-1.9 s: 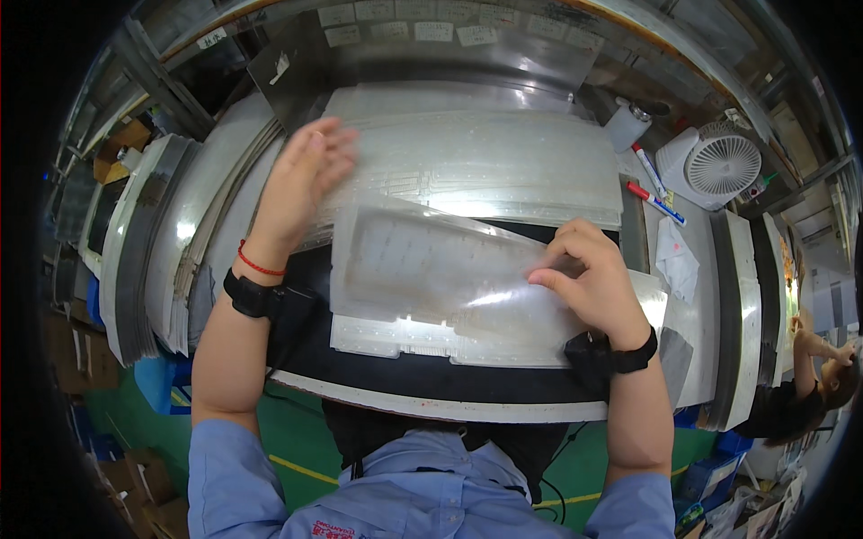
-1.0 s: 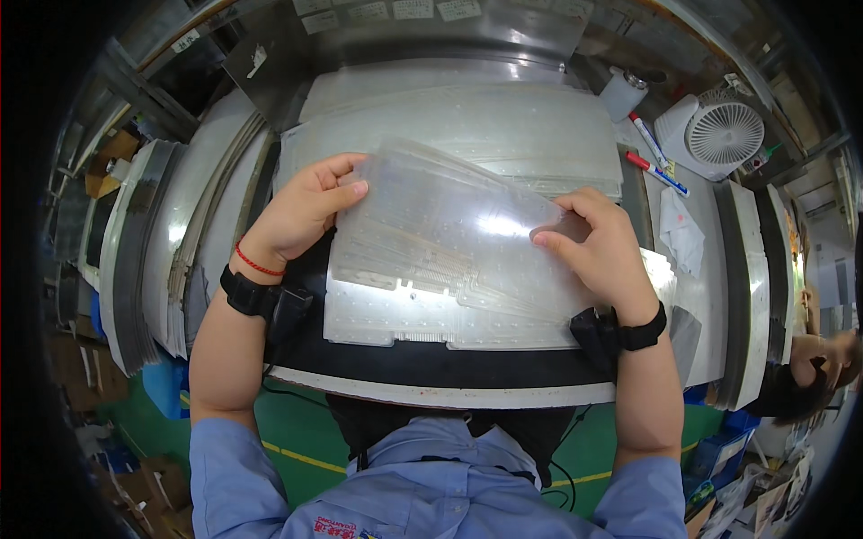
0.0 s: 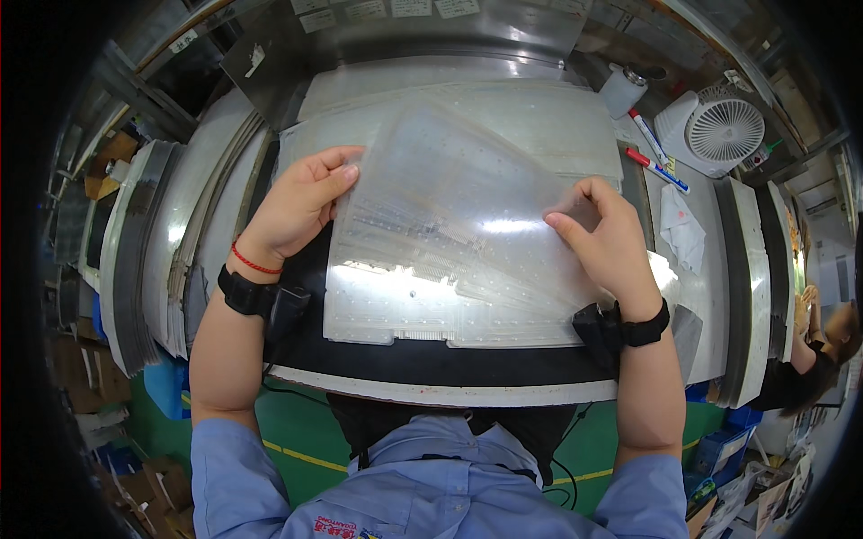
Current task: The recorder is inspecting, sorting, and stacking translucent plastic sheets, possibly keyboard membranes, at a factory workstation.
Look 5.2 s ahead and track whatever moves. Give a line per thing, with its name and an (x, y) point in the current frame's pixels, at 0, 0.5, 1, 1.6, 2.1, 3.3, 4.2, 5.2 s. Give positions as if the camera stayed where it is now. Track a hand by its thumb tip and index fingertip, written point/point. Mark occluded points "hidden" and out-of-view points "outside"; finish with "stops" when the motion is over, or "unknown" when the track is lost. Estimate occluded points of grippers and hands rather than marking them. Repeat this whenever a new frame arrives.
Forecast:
bunch of translucent plastic sheets: (479, 229) (479, 226) (476, 212) (486, 209) (366, 189) (462, 128) stops
bunch of translucent plastic sheets: hidden hidden hidden hidden hidden (488, 275) (489, 249) (490, 238)
left hand: (353, 168)/(377, 155) (348, 161)/(373, 149) (350, 162)/(365, 164) (320, 143)/(328, 109) (164, 228)/(170, 213) (361, 172)/(386, 170) (380, 186)/(398, 164) (375, 175)/(386, 175)
right hand: (553, 218)/(573, 203) (550, 218)/(568, 203) (554, 217)/(573, 198) (547, 227)/(562, 193) (603, 210)/(626, 179) (514, 277)/(530, 231) (533, 245)/(543, 207) (537, 232)/(551, 205)

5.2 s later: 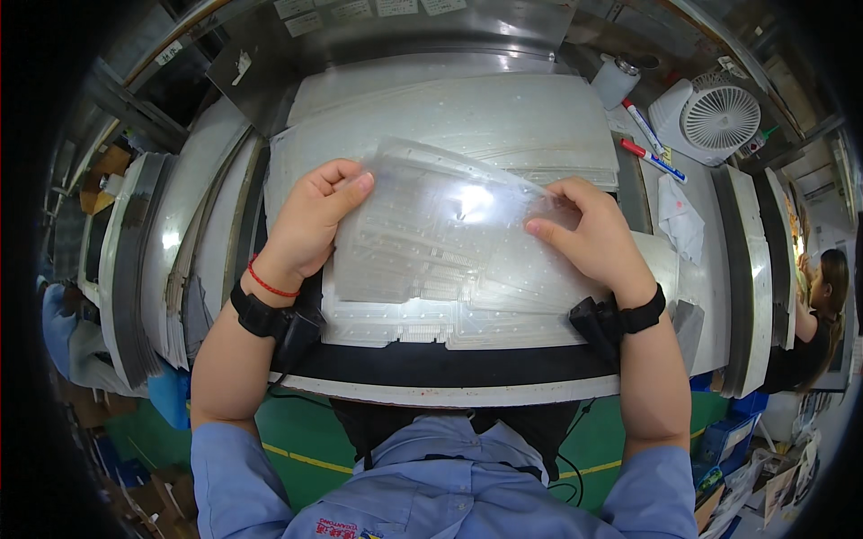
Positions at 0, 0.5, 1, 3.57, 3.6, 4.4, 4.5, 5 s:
bunch of translucent plastic sheets: (485, 236) (483, 228) (484, 227) (464, 192) (460, 177) (426, 138) (423, 140) (420, 142)
bunch of translucent plastic sheets: (479, 326) (479, 326) (479, 326) (479, 326) (479, 326) (462, 302) stops
left hand: (366, 178)/(378, 177) (365, 177)/(384, 159) (364, 179)/(380, 160) (329, 154)/(336, 132) (320, 145)/(327, 125) (289, 135)/(278, 115) stops
right hand: (533, 228)/(547, 200) (538, 221)/(551, 194) (533, 226)/(549, 197) (531, 225)/(546, 177) (533, 226)/(549, 180) (503, 301)/(528, 248) stops

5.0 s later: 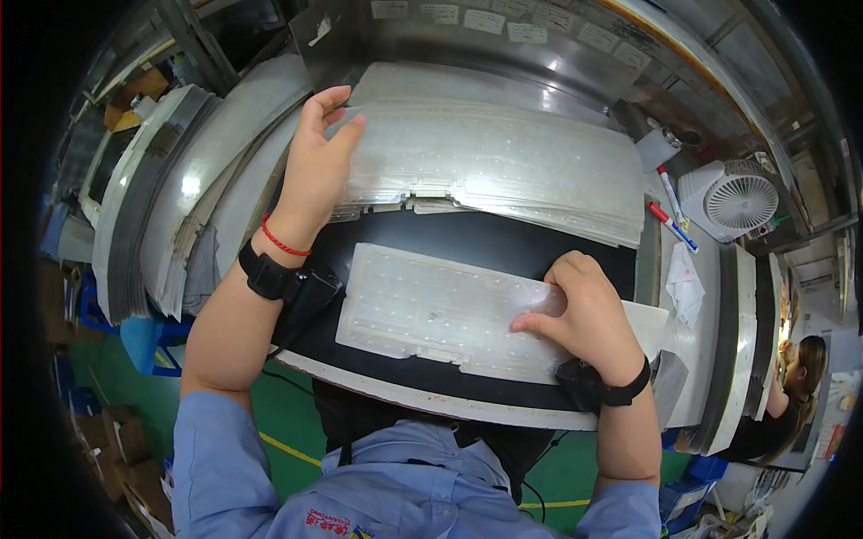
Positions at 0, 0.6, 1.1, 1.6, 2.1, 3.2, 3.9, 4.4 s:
bunch of translucent plastic sheets: (485, 162) (530, 158) stops
bunch of translucent plastic sheets: (492, 318) (524, 276) (526, 275) (527, 266) (528, 261) (528, 260) (525, 258) (527, 249)
left hand: (359, 118)/(350, 91) (426, 199)/(453, 171) (422, 185)/(438, 175) (416, 182)/(432, 166) (419, 183)/(437, 166) (409, 174)/(434, 165) (411, 170)/(432, 160) (409, 166)/(430, 158)
right hand: (518, 326)/(551, 284) (545, 288)/(576, 258) (552, 266)/(573, 241) (556, 260)/(579, 236) (555, 267)/(580, 241) (555, 265)/(577, 247) (556, 264)/(580, 246) (564, 257)/(590, 240)

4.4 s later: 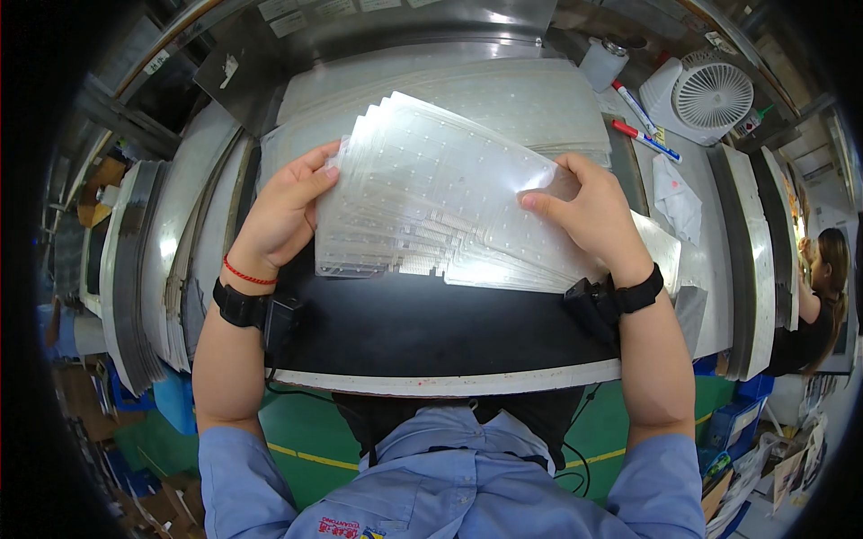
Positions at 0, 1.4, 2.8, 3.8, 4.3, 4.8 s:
bunch of translucent plastic sheets: (479, 205) (434, 118) stops
thick stack of plastic sheets: hidden (106, 264) (114, 272) (99, 286) (363, 254) (827, 165)
left hand: (336, 163)/(360, 147) (218, 124)/(216, 111) (91, 355)/(97, 345) (148, 409)/(128, 408) (245, 426)/(226, 345) (248, 293)/(309, 248)
right hand: (526, 202)/(553, 177) (533, 181)/(546, 153) (523, 194)/(528, 173) (400, 309)/(386, 260) (357, 301)/(378, 203) (745, 211)/(786, 191)

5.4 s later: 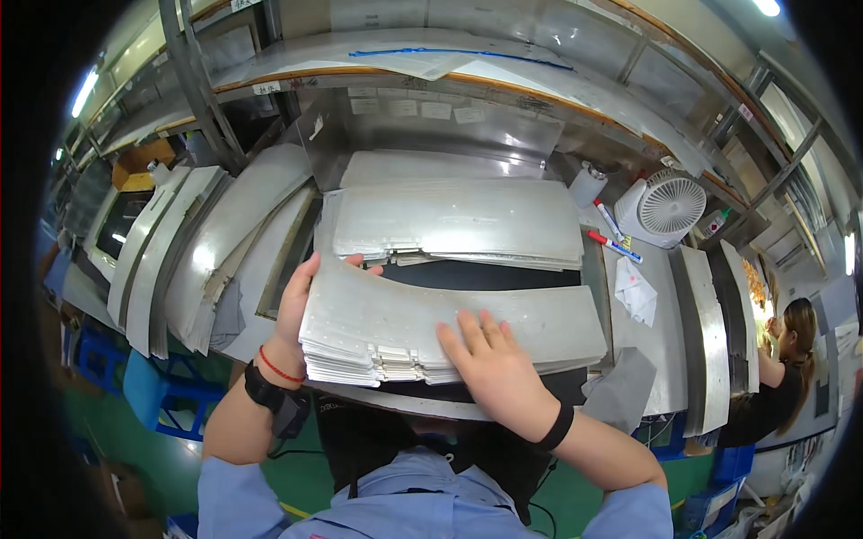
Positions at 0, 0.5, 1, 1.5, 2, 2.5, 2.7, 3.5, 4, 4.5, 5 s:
thick stack of plastic sheets: (456, 330) (472, 319) (472, 323) (469, 360) stops
bunch of translucent plastic sheets: hidden hidden hidden (470, 306) (472, 304) (473, 301) (474, 301) (474, 295) (474, 296) (475, 296) (476, 286)
left hand: (315, 251)/(366, 257) (376, 262)/(392, 264) (388, 238)/(401, 240) (390, 241)/(408, 227) (384, 239)/(403, 228) (381, 235)/(399, 228) (382, 234)/(400, 227) (385, 238)/(399, 224) (377, 231)/(394, 216) (376, 224)/(394, 214) (376, 233)/(388, 228)
right hand: (465, 370)/(450, 326) (500, 323)/(506, 264) (506, 317)/(517, 287) (514, 300)/(529, 268) (519, 291)/(536, 269) (521, 290)/(534, 263) (521, 291)/(534, 265) (524, 289)/(534, 255) (518, 296)/(533, 264) (519, 296)/(538, 268) (522, 294)/(537, 260)

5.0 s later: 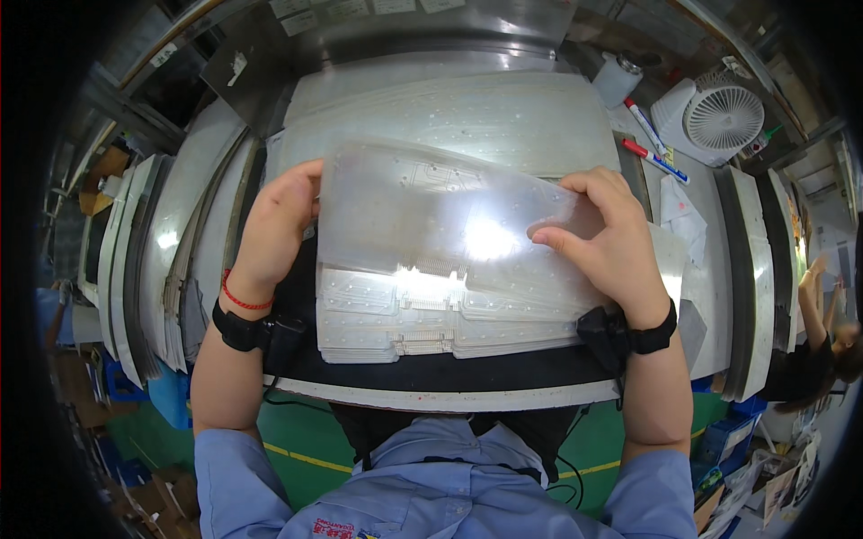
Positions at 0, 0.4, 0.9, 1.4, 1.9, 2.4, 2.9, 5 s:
bunch of translucent plastic sheets: (479, 224) (464, 204) (439, 133) (452, 124) stops
single translucent plastic sheet: hidden hidden (475, 256) (469, 233) (177, 154) (117, 241) (116, 252) (116, 252)
bunch of translucent plastic sheets: hidden hidden hidden hidden (482, 259) (487, 256) (491, 250) (481, 237)
left hand: (324, 183)/(343, 169) (303, 157)/(316, 155) (262, 138)/(272, 125) (324, 186)/(343, 180) (121, 317)/(131, 315) (119, 326)/(114, 327) (342, 190)/(380, 155) (339, 187)/(357, 161)
right hand: (543, 239)/(562, 190) (560, 219)/(574, 179) (539, 238)/(554, 207) (548, 228)/(563, 198) (540, 231)/(551, 198) (532, 248)/(550, 219) (541, 239)/(557, 205) (554, 223)/(572, 194)

